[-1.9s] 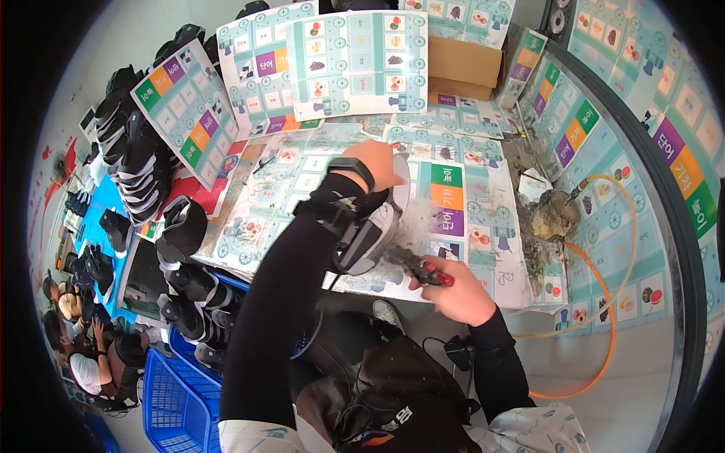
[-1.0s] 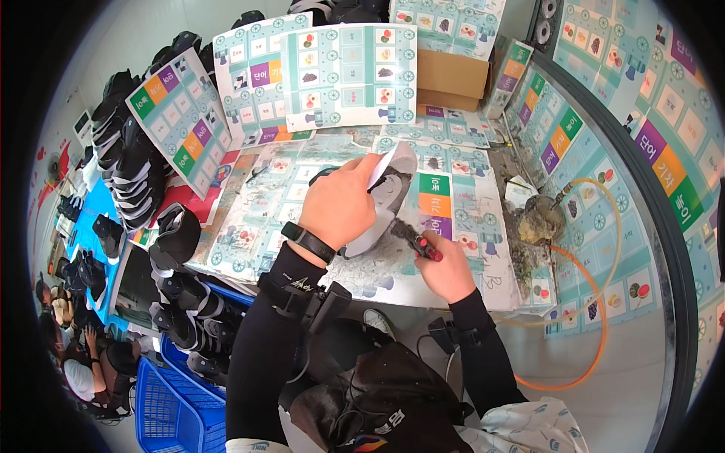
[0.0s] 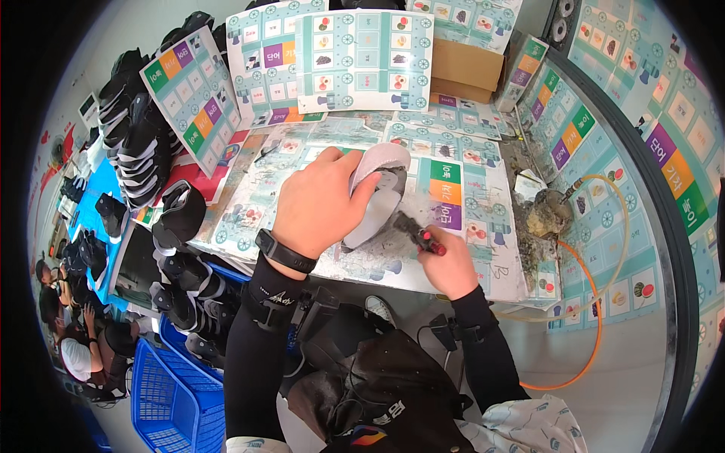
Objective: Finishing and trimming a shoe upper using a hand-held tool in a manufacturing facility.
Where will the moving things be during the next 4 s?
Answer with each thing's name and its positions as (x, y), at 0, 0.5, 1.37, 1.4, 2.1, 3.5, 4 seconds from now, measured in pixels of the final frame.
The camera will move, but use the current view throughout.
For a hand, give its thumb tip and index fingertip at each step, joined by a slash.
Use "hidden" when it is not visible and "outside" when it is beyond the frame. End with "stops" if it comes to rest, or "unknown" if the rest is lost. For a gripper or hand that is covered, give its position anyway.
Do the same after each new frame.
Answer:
black shoe upper with grey lining: (377, 198) (367, 203) (340, 219) (339, 219) stops
red and black glue spray gun with hoses: (419, 234) (405, 241) (403, 216) (401, 215) (400, 219) (401, 244) (409, 226)
left hand: (367, 177)/(355, 160) (355, 179)/(340, 169) (308, 256)/(293, 247) (308, 258)/(292, 248) (314, 263)/(296, 249) (298, 210)/(293, 182) (302, 214)/(309, 191)
right hand: (426, 246)/(427, 238) (407, 251)/(407, 241) (407, 230)/(400, 220) (407, 229)/(401, 218) (405, 238)/(406, 234) (401, 266)/(394, 254) (413, 243)/(409, 232)

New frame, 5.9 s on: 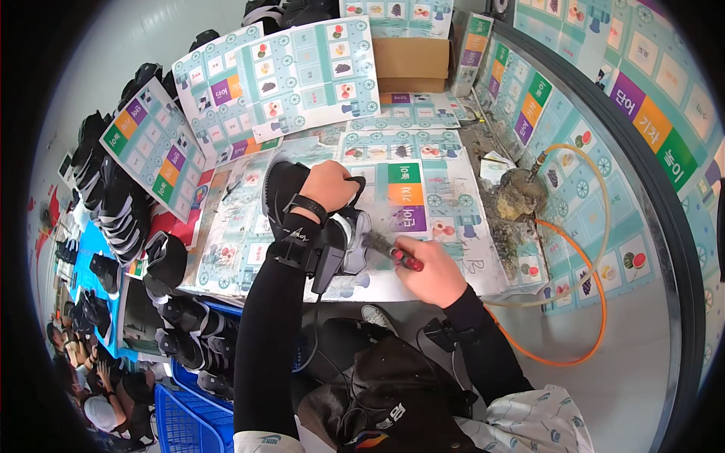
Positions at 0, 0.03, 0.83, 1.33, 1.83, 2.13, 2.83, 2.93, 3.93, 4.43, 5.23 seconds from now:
black shoe upper with grey lining: (323, 221) (326, 224) (296, 198) (298, 184) (306, 184) (304, 184) (292, 217) (292, 218) (278, 191) (309, 210) (306, 213)
red and black glue spray gun with hoses: (392, 251) (396, 249) (392, 262) (410, 242) (399, 244) (395, 243) (391, 252) (391, 254) (400, 237) (386, 244) (387, 248)
left hand: (360, 181)/(347, 181) (360, 181)/(347, 181) (366, 184)/(352, 185) (358, 184)/(353, 173) (371, 194)/(363, 188) (370, 198)/(362, 190) (338, 233)/(328, 224) (337, 236)/(326, 225) (293, 215)/(283, 209) (329, 256)/(324, 241) (331, 252)/(324, 242)
right hand: (405, 263)/(402, 254) (406, 261)/(403, 252) (407, 273)/(401, 261) (423, 264)/(410, 239) (410, 253)/(407, 244) (407, 254)/(402, 244) (403, 264)/(403, 255) (400, 266)/(400, 256) (406, 259)/(399, 249) (394, 255)/(394, 246) (397, 258)/(395, 250)

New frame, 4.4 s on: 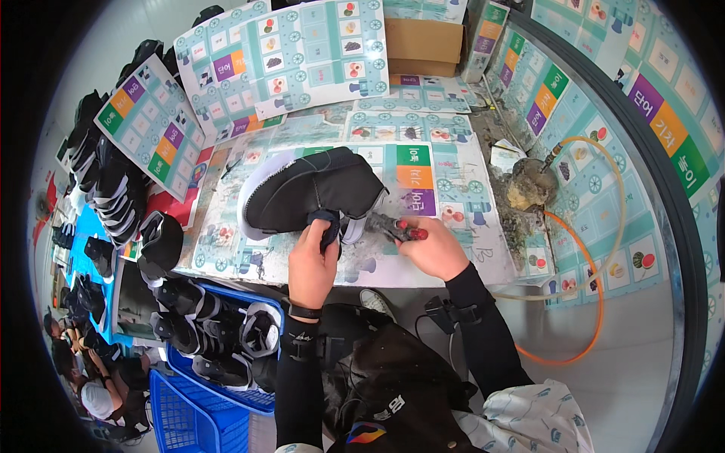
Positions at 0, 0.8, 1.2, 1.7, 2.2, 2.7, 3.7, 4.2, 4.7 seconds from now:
black shoe upper with grey lining: (314, 190) (310, 193) (301, 187) (314, 228) (307, 275) (296, 252) (311, 213) (311, 216) (307, 193)
red and black glue spray gun with hoses: (395, 229) (396, 232) (456, 215) (467, 244) (467, 244) (467, 244) (451, 227) (414, 246) (436, 251)
left hand: (333, 239)/(328, 223) (335, 236)/(328, 224) (285, 208)/(279, 209) (251, 245)/(247, 237) (239, 284)/(234, 276) (225, 260)/(229, 245) (280, 187)/(279, 192) (277, 191)/(277, 192) (261, 181)/(261, 174)
right hand: (402, 240)/(402, 230) (405, 244)/(402, 235) (465, 237)/(467, 220) (371, 220)/(375, 207) (343, 221)/(345, 218) (346, 271)/(349, 226) (438, 246)/(433, 226) (405, 266)/(404, 262) (429, 273)/(425, 257)

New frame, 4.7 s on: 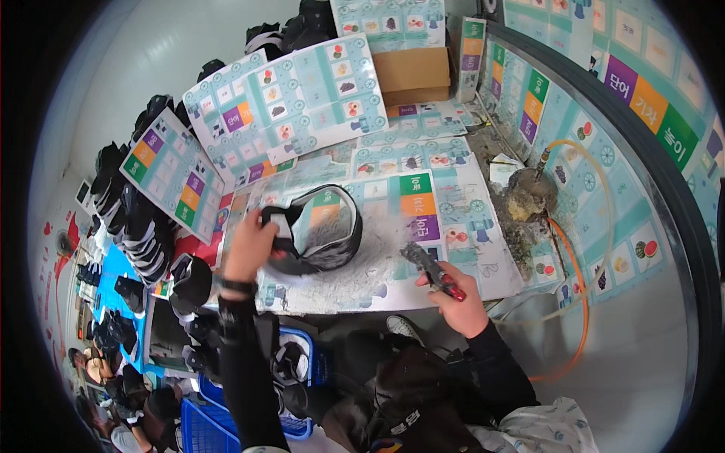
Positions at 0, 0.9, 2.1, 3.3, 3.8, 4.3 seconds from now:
black shoe upper with grey lining: (317, 230) (324, 220) (325, 237) (271, 347) (70, 273) (104, 273)
red and black glue spray gun with hoses: (432, 271) (435, 290) (416, 294) (454, 219) (462, 229) (462, 229)
left hand: (275, 223)/(275, 216) (291, 190)/(293, 174) (309, 206)/(321, 199) (213, 373)/(215, 368) (59, 279)/(70, 284) (191, 279)/(183, 270)
right hand: (432, 291)/(427, 277) (434, 307)/(431, 293) (419, 313)/(420, 305) (455, 231)/(458, 197) (395, 290)/(380, 275) (364, 311)/(352, 300)

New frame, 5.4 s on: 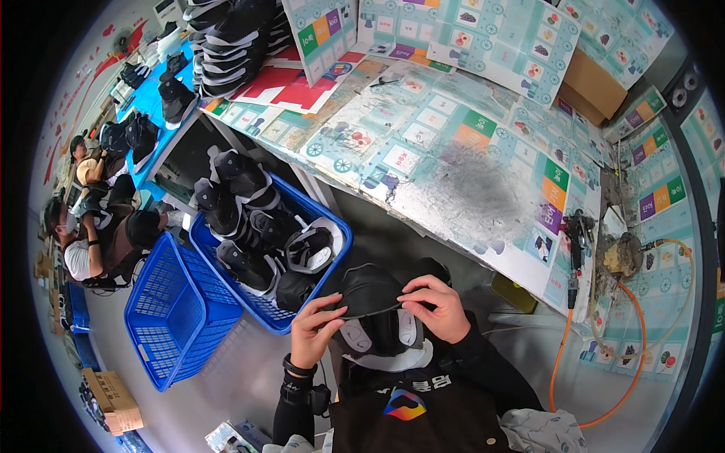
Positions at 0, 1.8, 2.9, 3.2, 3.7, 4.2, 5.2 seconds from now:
red and black glue spray gun with hoses: (577, 243) (577, 243) (554, 219) (552, 219) (533, 236) stops
black shoe upper with grey lining: (376, 311) (467, 165) (471, 165) (473, 165) (480, 170) (483, 170) (478, 173)
left hand: (342, 318)/(342, 304) (438, 121)/(439, 119) (457, 120)/(447, 115) (457, 122)/(448, 116) (465, 123)/(455, 117) (464, 123)/(455, 116) (459, 126)/(451, 119)
right hand: (405, 305)/(404, 294) (454, 225)/(441, 233) (541, 229)/(541, 225) (538, 230)/(542, 226) (529, 244)/(532, 240) (531, 247)/(533, 244) (523, 249)/(524, 239)

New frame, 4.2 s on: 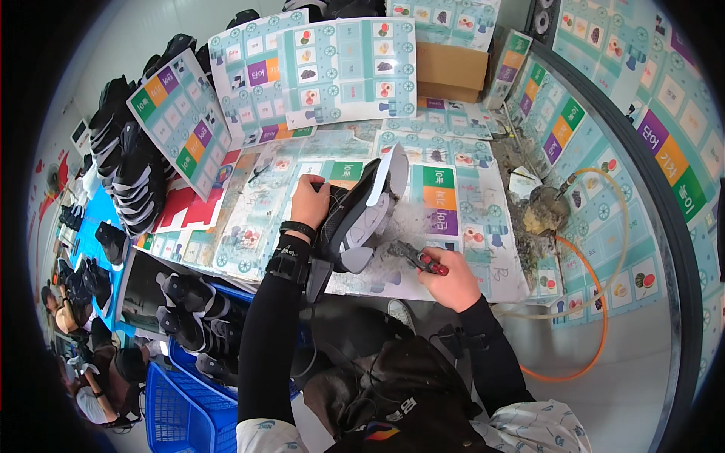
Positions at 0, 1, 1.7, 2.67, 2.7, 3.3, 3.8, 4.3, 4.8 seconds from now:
red and black glue spray gun with hoses: (417, 258) (410, 258) (427, 257) (408, 253) (410, 253) (395, 273) (404, 272) (407, 245) (408, 244)
black shoe upper with grey lining: (362, 213) (356, 219) (349, 202) (340, 228) (340, 228) (340, 233) (329, 245) (340, 241) (348, 240)
left hand: (327, 181)/(318, 179) (320, 189)/(313, 185) (297, 175)/(293, 167) (299, 202)/(289, 205) (299, 202)/(289, 205) (300, 203)/(305, 191) (315, 193)/(302, 207) (311, 189)/(309, 199) (319, 189)/(314, 194)
right hand: (423, 265)/(426, 260) (411, 272)/(413, 261) (425, 276)/(417, 261) (415, 267)/(412, 258) (418, 265)/(415, 256) (404, 285)/(405, 279) (407, 285)/(407, 276) (415, 260)/(409, 251) (418, 255)/(415, 246)

